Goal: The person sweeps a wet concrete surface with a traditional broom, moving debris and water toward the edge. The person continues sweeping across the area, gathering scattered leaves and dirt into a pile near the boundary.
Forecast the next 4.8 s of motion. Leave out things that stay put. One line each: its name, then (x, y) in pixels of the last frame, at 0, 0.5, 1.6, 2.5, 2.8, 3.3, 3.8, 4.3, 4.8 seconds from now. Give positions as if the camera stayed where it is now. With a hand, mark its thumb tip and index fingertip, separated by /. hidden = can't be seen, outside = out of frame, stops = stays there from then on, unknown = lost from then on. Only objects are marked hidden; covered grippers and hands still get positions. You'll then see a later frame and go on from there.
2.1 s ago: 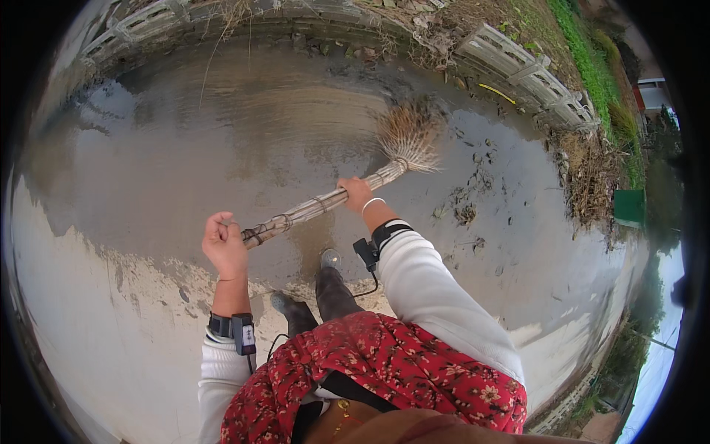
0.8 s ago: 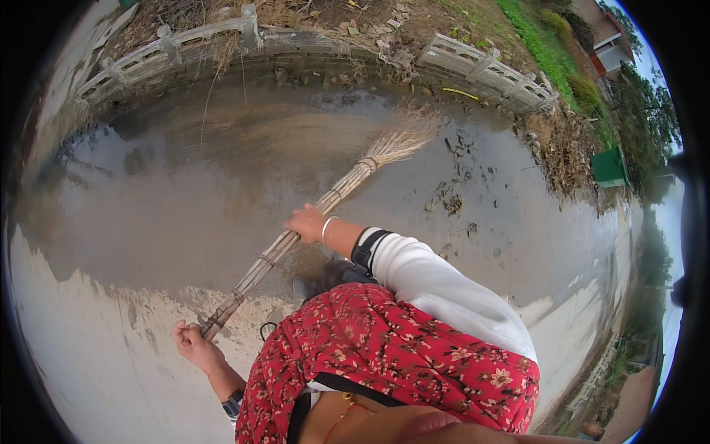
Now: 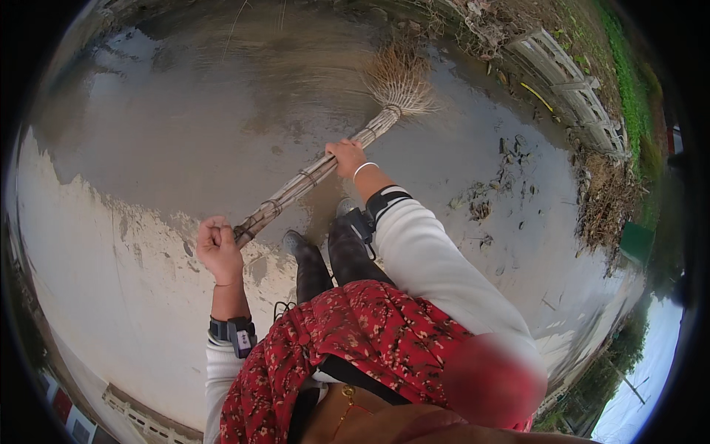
traditional bundled twig broom: (330, 163) (391, 189) (304, 103) (282, 111) (335, 108) (301, 166) (306, 161) (401, 189) (305, 253)
left hand: (225, 223)/(224, 221) (276, 193)/(271, 187) (215, 146)/(216, 143) (198, 189)/(197, 190) (249, 139)/(248, 138) (193, 239)/(186, 241) (199, 242)/(197, 242) (288, 206)/(282, 200) (160, 361)/(156, 362)
right hand: (338, 166)/(329, 155) (411, 191)/(404, 180) (324, 97)/(320, 88) (296, 104)/(288, 100) (356, 103)/(351, 95) (332, 155)/(322, 148) (315, 157)/(308, 151) (417, 188)/(412, 177) (285, 263)/(274, 255)

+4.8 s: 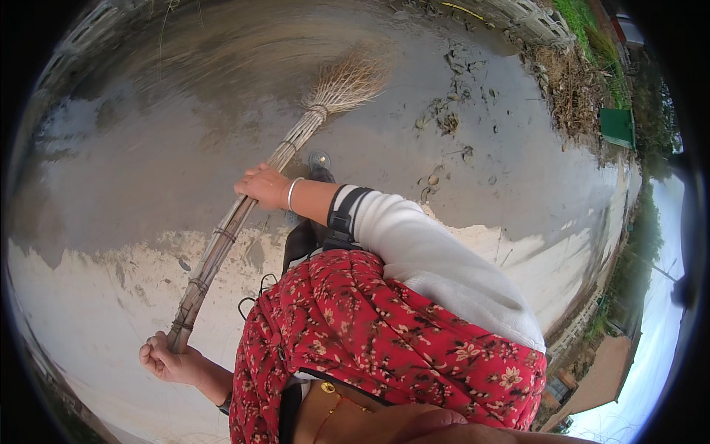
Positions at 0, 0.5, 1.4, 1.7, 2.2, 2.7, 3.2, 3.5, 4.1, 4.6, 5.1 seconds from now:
traditional bundled twig broom: (270, 169) (271, 201) (410, 215) (373, 263) (362, 306) (467, 243) (452, 315) (425, 349) (498, 276) (501, 295) (472, 314)
left hand: (151, 338)/(148, 341) (177, 361)/(173, 366) (313, 316)/(302, 318) (299, 414)/(293, 419) outside (422, 287)/(419, 283) (399, 404)/(388, 405) outside (467, 318)/(466, 314) (449, 352)/(445, 351) (472, 419)/(466, 420)
right hand: (260, 200)/(246, 195) (275, 205)/(263, 197) (401, 208)/(394, 202) (358, 273)/(350, 273) (345, 317)/(336, 319) (466, 227)/(459, 220) (446, 295)/(441, 296) (418, 357)/(413, 361) (490, 260)/(485, 255) (498, 278)/(492, 275) (454, 316)/(449, 321)

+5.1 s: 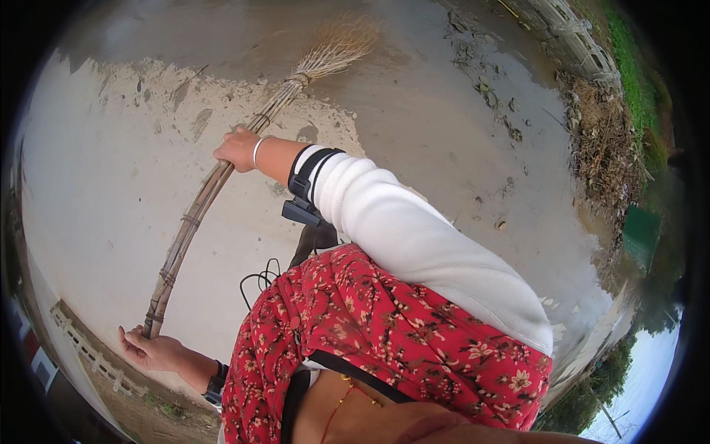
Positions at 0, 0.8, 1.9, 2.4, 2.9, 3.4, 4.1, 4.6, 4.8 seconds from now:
traditional bundled twig broom: (243, 141) (475, 158) (348, 9) (465, 56) (490, 88) (395, 34) (503, 105) (466, 65) (433, 28)
left hand: (126, 335)/(120, 326) (400, 95)/(397, 84) (166, 77)/(161, 75) outside (409, 28)/(401, 20) (180, 77)/(170, 79) (450, 44)/(450, 37) (374, 5)/outside outside
right hand: (238, 160)/(228, 164) (474, 176)/(470, 165) (330, 35)/(320, 32) (457, 85)/(456, 78) (492, 116)/(487, 107) (375, 50)/(368, 47) (504, 134)/(499, 127) (474, 99)/(468, 90) (444, 58)/(436, 51)

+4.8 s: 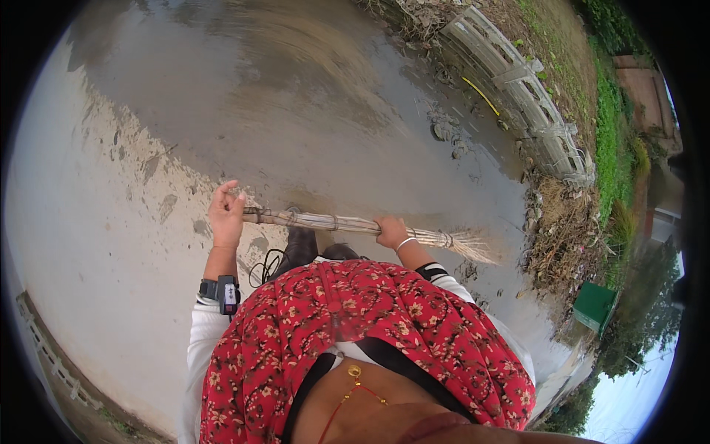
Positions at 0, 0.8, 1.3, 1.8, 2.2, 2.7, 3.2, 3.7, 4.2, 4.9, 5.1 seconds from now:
traditional bundled twig broom: (367, 226) (341, 145) (427, 185) (371, 192) (271, 140) (338, 72) (392, 98) (296, 67) (366, 74) (322, 71) (366, 81)
left hand: (243, 196)/(236, 183) (220, 172)/(215, 166) (375, 138)/(375, 131) (256, 174)/(248, 162) (147, 249)/(138, 247) (272, 94)/(270, 88) (304, 90)/(303, 82) (205, 149)/(198, 146) (306, 67)/(310, 60) (233, 134)/(228, 131) (292, 97)/(292, 93)
right hand: (380, 236)/(375, 224) (333, 153)/(329, 147) (433, 206)/(432, 195) (386, 206)/(380, 194) (281, 150)/(272, 142) (347, 82)/(342, 75) (405, 118)/(402, 109) (298, 78)/(289, 76) (380, 87)/(377, 80) (320, 82)/(312, 76) (367, 92)/(361, 85)

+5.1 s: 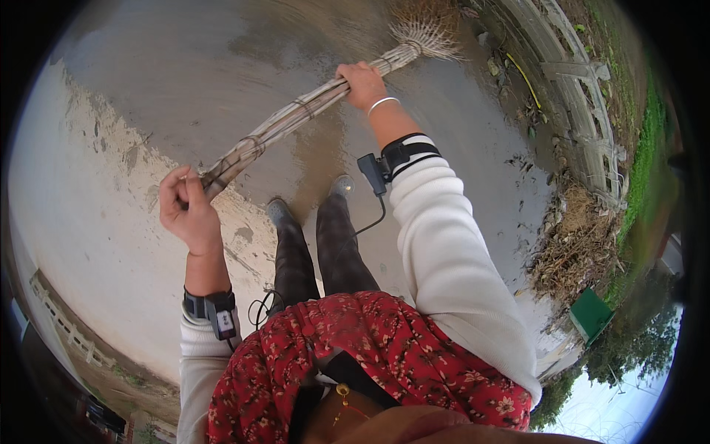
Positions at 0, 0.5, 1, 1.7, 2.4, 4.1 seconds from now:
traditional bundled twig broom: (335, 90) (449, 164) (332, 156) (432, 218) (368, 295) (439, 314)
left hand: (192, 175)/(190, 171) (362, 121)/(369, 109) (118, 293)/(108, 286) (334, 201)/(337, 192) (226, 344)/(209, 344) (345, 318)/(342, 315)
right hand: (350, 90)/(340, 79) (457, 174)/(458, 161) (327, 162)/(318, 151) (431, 217)/(430, 204) (371, 270)/(368, 261) (436, 300)/(436, 292)

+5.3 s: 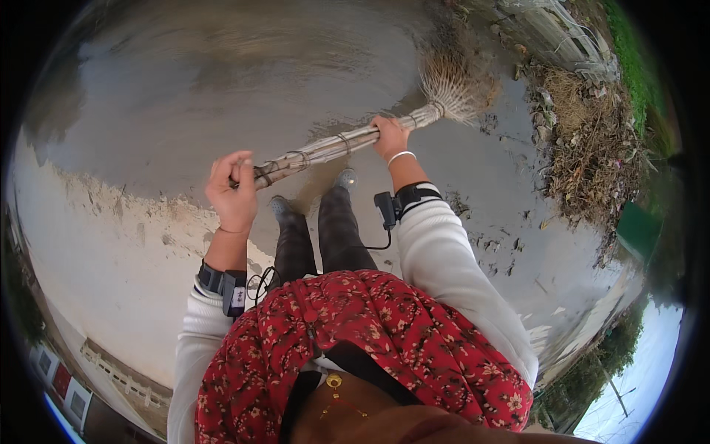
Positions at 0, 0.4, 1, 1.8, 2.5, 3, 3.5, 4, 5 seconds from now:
traditional bundled twig broom: (364, 137) (407, 167) (219, 150) (366, 82) (252, 105) (407, 111) (390, 189) (278, 226) (425, 264)
left hand: (242, 163)/(243, 159) (302, 139)/(303, 127) (146, 305)/(142, 307) (252, 111)/(251, 105) (153, 271)/(147, 272) (307, 119)/(308, 113) (235, 207)/(225, 194) (90, 309)/(81, 302) (233, 256)/(228, 241)
right hand: (371, 137)/(368, 127) (423, 175)/(423, 162) (232, 149)/(222, 149) (392, 83)/(388, 74) (266, 106)/(255, 104) (421, 116)/(416, 104) (399, 186)/(395, 175) (244, 242)/(239, 232) (387, 256)/(389, 245)

